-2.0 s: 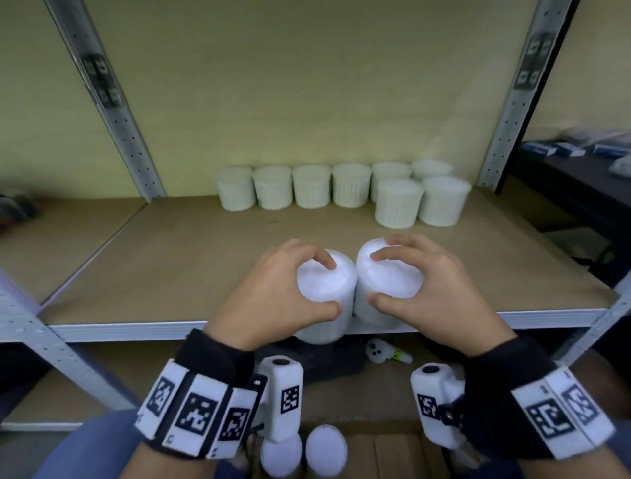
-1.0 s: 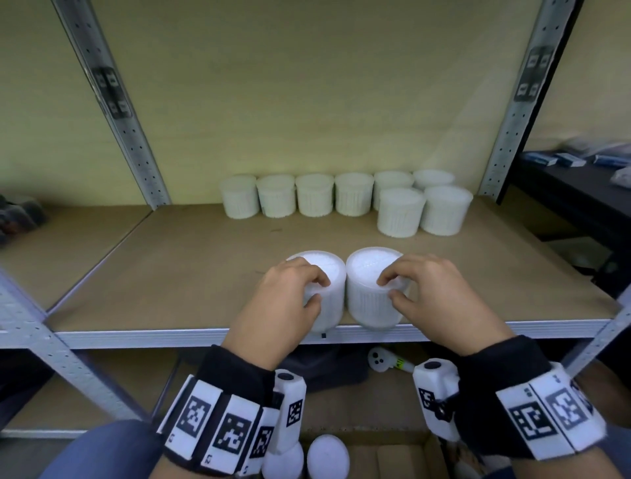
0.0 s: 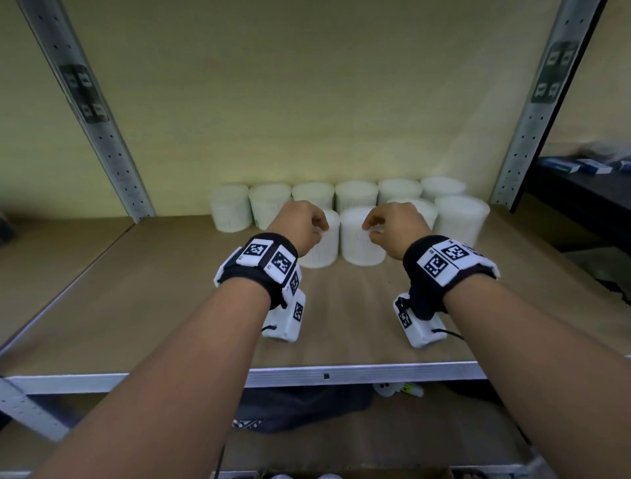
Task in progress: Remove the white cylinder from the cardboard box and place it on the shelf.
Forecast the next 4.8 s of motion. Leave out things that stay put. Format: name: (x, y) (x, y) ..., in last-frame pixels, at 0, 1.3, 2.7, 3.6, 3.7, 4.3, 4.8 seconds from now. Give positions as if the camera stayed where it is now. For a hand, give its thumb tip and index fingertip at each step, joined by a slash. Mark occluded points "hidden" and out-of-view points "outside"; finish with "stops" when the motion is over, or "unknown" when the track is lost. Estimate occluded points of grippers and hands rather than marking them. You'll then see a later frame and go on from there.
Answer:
white cylindrical tub: (321, 239) (319, 226) stops
white cylindrical tub: (282, 476) (282, 476) outside (286, 470) (289, 468) (251, 354) (255, 330)
white cylindrical tub: (330, 476) (330, 476) outside (338, 456) (346, 452) (335, 348) (325, 324)
left hand: (318, 228)/(326, 225) (302, 382)/(304, 350) outside/(290, 469) outside/(305, 428) outside/(313, 423) (270, 376)/(257, 318) (282, 343)/(264, 299)
right hand: (375, 229)/(366, 227) (330, 378)/(322, 352) outside outside/(309, 419) outside/(312, 415) (313, 388)/(312, 332) (308, 350)/(311, 304)

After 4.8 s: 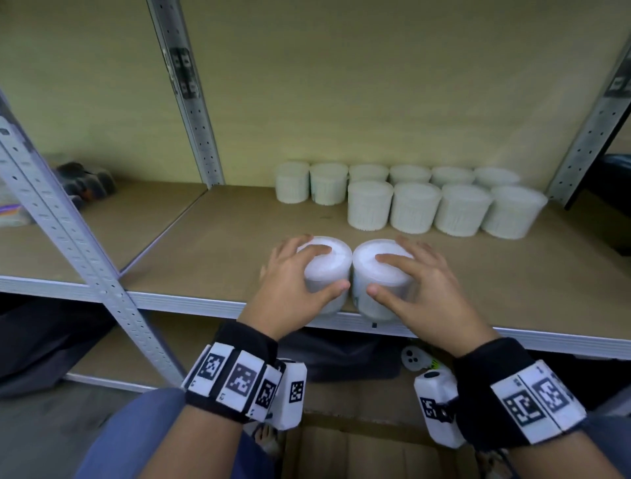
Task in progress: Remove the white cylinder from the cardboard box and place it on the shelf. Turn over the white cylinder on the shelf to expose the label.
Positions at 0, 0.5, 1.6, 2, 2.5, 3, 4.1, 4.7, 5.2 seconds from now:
white cylindrical tub: (324, 274) (327, 274) (285, 204) (289, 197) stops
white cylindrical tub: (381, 278) (381, 279) (318, 208) (320, 202) stops
left hand: (349, 283)/(333, 250) (319, 279)/(331, 265) (277, 204)/(283, 197) (283, 197)/(287, 191) (288, 190)/(292, 183) (426, 175)/(423, 164) (486, 195)/(466, 182) stops
right hand: (369, 292)/(372, 258) (399, 285)/(388, 271) (331, 203)/(323, 199) (338, 195)/(329, 194) (334, 194)/(331, 181) (477, 171)/(476, 166) (503, 193)/(513, 185) (504, 193)/(510, 185) (515, 186)/(508, 177)

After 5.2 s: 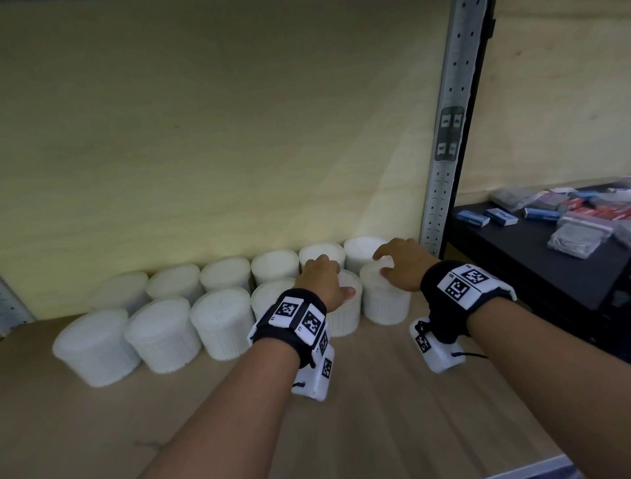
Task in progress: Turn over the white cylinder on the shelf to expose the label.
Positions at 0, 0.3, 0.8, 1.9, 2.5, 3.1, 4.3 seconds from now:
right hand: (381, 269)/(374, 256) (371, 276)/(384, 264) (378, 279)/(375, 263) (371, 275)/(377, 256) (378, 282)/(376, 264) (371, 279)/(383, 262) (376, 281)/(371, 260)

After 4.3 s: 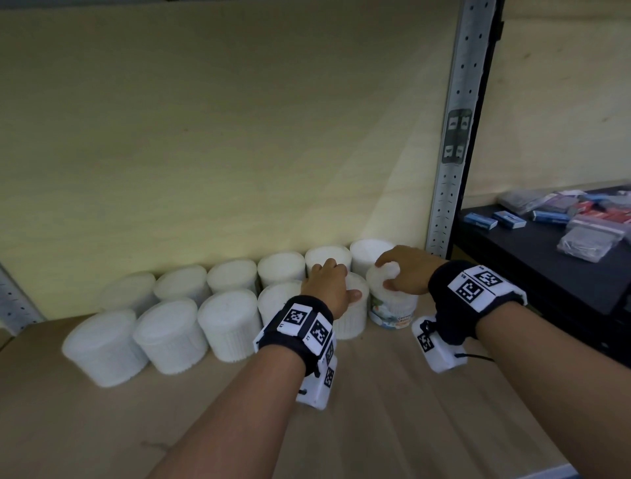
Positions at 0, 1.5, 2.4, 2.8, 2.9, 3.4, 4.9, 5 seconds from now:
left hand: (358, 289)/(344, 273) (349, 294)/(354, 267) (344, 295)/(357, 272) (364, 288)/(344, 270) (364, 288)/(344, 269) (361, 283)/(356, 264) (365, 293)/(347, 274) (366, 297)/(349, 276)
right hand: (383, 284)/(378, 262) (377, 283)/(389, 264) (378, 283)/(389, 264) (378, 284)/(389, 263) (378, 284)/(389, 263) (378, 285)/(391, 265) stops

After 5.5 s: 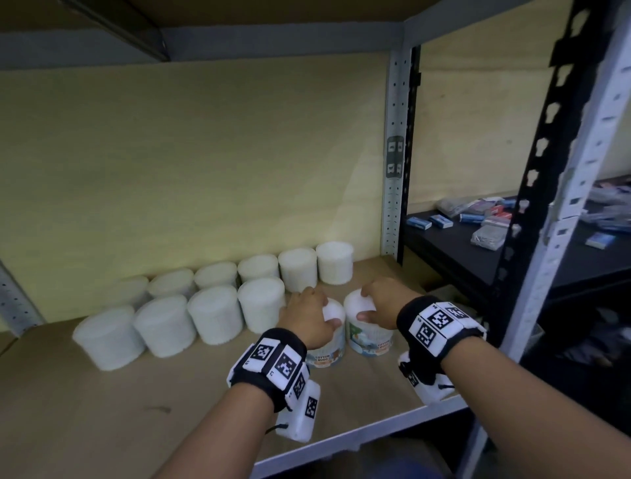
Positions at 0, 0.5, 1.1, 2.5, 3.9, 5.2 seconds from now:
white cylindrical tub: (326, 336) (341, 369) (345, 378) (334, 380) stops
white cylindrical tub: (369, 324) (389, 355) (394, 359) hidden hidden (381, 391)
left hand: (340, 316)/(327, 298) (355, 349)/(340, 328) (361, 356)/(343, 333) (209, 296)/(207, 280) (225, 299)/(223, 285) (225, 299)/(223, 285)
right hand: (356, 309)/(365, 287) (376, 344)/(380, 314) (379, 346)/(381, 317) (236, 294)/(245, 278) (241, 291)/(262, 276) (257, 299)/(246, 281)

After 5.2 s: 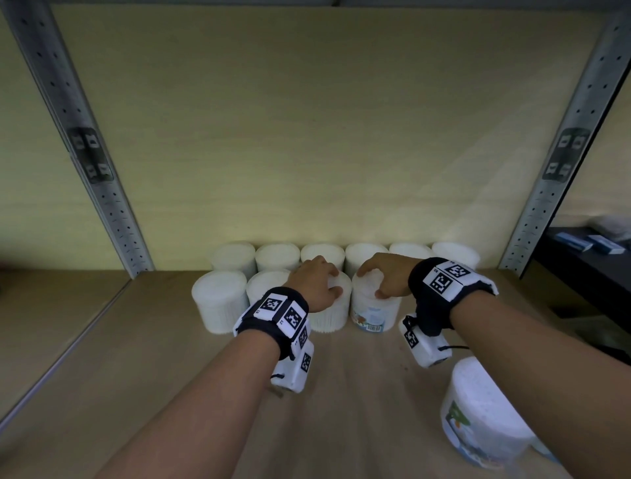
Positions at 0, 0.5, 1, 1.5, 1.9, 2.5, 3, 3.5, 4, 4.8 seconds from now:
left hand: (340, 287)/(335, 271) (340, 287)/(335, 271) (340, 288)/(335, 271) (341, 287)/(335, 270) (338, 290)/(339, 272) (347, 283)/(333, 268) (333, 289)/(346, 269) (342, 287)/(332, 270) (341, 276)/(327, 263) (326, 291)/(340, 271)
right hand: (377, 296)/(361, 271) (364, 289)/(375, 268) (359, 282)/(376, 263) (371, 294)/(366, 268) stops

